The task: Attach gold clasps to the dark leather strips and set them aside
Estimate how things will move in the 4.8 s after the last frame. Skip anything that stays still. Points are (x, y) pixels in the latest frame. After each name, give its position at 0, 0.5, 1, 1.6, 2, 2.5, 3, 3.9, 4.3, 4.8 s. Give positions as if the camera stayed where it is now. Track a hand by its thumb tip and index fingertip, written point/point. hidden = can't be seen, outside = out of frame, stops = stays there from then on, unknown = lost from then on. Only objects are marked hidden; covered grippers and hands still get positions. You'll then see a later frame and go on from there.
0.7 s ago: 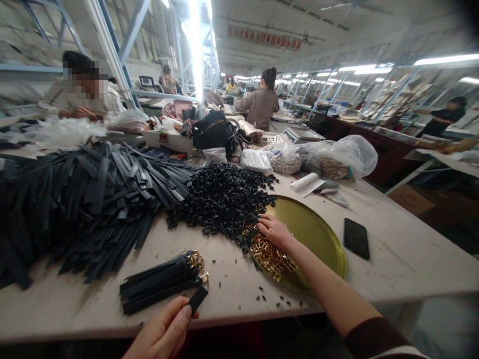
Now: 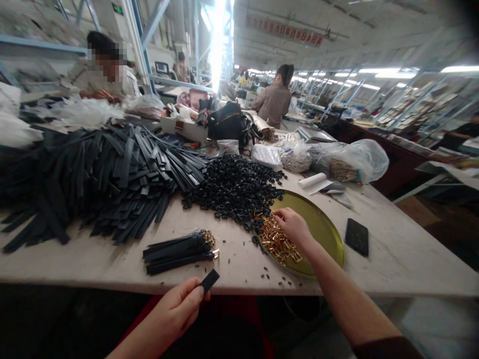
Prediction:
dark leather strip: (209, 280) (208, 264) (213, 275) (206, 265) (205, 270) (206, 271) (208, 296) (213, 283) (211, 292) (215, 314)
gold clasp: hidden hidden hidden (221, 286) (212, 288) (212, 281) (206, 298) (203, 289) (203, 300) (202, 322)
left hand: (209, 286)/(207, 302) (207, 266)/(203, 282) (212, 280)/(209, 295) (214, 276)/(215, 277) (212, 282)/(211, 287) (213, 284)/(213, 284) (205, 310)/(208, 319) (206, 295)/(204, 308) (203, 305)/(200, 319) (204, 327)/(202, 343)
right hand: (276, 216)/(274, 217) (271, 217)/(274, 221) (271, 221)/(272, 225) (225, 284)/(220, 287) (209, 296)/(216, 297) (212, 288)/(216, 278) (209, 301)/(212, 293) (210, 288)/(213, 293) (213, 288)/(211, 297) (210, 323)/(210, 322)

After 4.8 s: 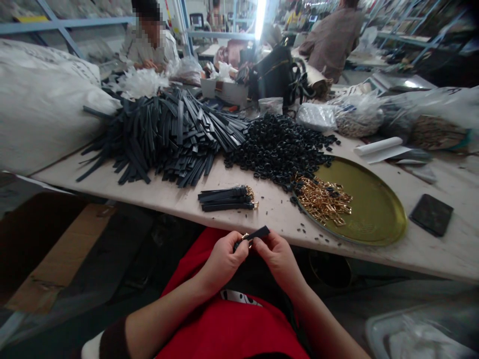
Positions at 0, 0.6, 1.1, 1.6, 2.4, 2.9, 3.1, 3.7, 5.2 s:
dark leather strip: (257, 235) (262, 223) (256, 217) (254, 216) (251, 221) (245, 226) (243, 229) (247, 250) hidden
gold clasp: (247, 238) (254, 223) hidden hidden (244, 221) (254, 222) (263, 221) hidden hidden
small black loop: hidden hidden hidden (267, 213) (251, 221) (251, 231) (251, 228) hidden hidden
left hand: (249, 240)/(247, 250) (261, 229)/(258, 223) (259, 219)/(254, 229) (254, 220)/(255, 227) (246, 222)/(245, 215) (250, 226)/(245, 227) (249, 232)/(249, 231) (251, 255)/(250, 254) unknown
right hand: (254, 239)/(253, 240) (264, 221)/(259, 232) (288, 203)/(286, 207) (267, 213)/(270, 219) (262, 210)/(254, 219) (252, 226)/(253, 231) (254, 223)/(257, 227) (255, 248)/(253, 249) unknown

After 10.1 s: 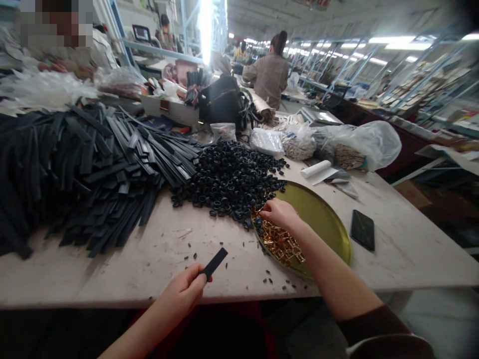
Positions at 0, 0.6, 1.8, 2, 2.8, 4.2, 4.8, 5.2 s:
dark leather strip: (213, 264) (201, 264) (193, 273) (197, 275) (206, 311) (204, 312) (200, 278) (205, 283)
gold clasp: hidden (209, 273) (203, 285) (204, 293) (196, 317) hidden hidden hidden
left hand: (207, 276)/(208, 285) (209, 278)/(208, 277) (203, 285)/(203, 285) (202, 289)/(203, 289) (195, 337)/(202, 340) (202, 320)/(205, 315) (203, 278)/(201, 291) (202, 290)/(201, 299)
right hand: (262, 213)/(266, 215) (207, 272)/(216, 280) (203, 291)/(204, 281) (203, 294)/(202, 276) (201, 317)/(203, 306) (231, 285)/(227, 282) (247, 237)/(248, 240) (212, 286)/(217, 282)

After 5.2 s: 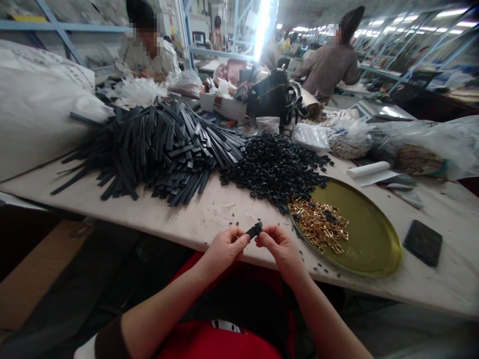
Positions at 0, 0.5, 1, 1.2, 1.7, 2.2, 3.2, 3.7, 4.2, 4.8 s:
dark leather strip: (252, 232) (251, 228) (253, 233) (253, 230) (246, 243) (240, 250) (242, 274) (242, 272) (243, 237) (227, 231)
gold clasp: hidden hidden hidden hidden (239, 239) (259, 242) hidden hidden hidden (257, 229)
small black loop: (259, 225) (252, 219) (245, 215) stops
left hand: (251, 235)/(248, 244) (252, 228)/(247, 236) (252, 233)/(247, 242) (253, 233)/(254, 238) (245, 243)/(241, 235) (238, 262)/(240, 256) (240, 276)/(250, 265) (245, 281)/(244, 279) (243, 241)/(239, 248) (201, 190)/(195, 192)
right hand: (259, 234)/(260, 235) (257, 225)/(255, 221) (258, 229)/(253, 226) (257, 230)/(254, 226) (250, 240)/(244, 238) (246, 244)/(256, 247) (250, 271)/(245, 273) (250, 272)/(247, 272) (248, 237)/(245, 238) (251, 222)/(250, 223)

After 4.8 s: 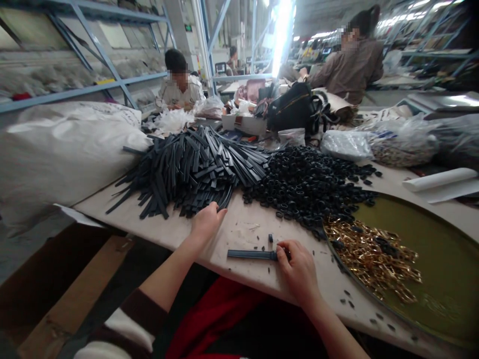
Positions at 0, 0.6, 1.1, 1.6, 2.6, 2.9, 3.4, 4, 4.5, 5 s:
dark leather strip: hidden (259, 296) (240, 281) (243, 273) (227, 267) (221, 292) (223, 264) (227, 271) (236, 334) (221, 292)
small black loop: hidden hidden hidden (284, 223) (280, 295) (287, 286) (281, 263) (281, 271) (281, 287) (282, 282)
left hand: (225, 210)/(219, 212) (268, 303)/(261, 310) (253, 260)/(258, 261) (253, 259)/(258, 255) (259, 276)/(261, 272) (265, 286)/(264, 281) (259, 259)/(257, 257) (262, 266)/(262, 264) (273, 295)/(277, 295) (271, 282)/(267, 280)
right hand: (279, 248)/(279, 248) (274, 262)/(275, 271) (293, 220)/(290, 214) (288, 226)/(286, 227) (283, 295)/(283, 291) (287, 277)/(279, 276) (283, 262)/(279, 259) (276, 276)/(270, 263) (285, 279)/(271, 278) (286, 282)/(279, 294)

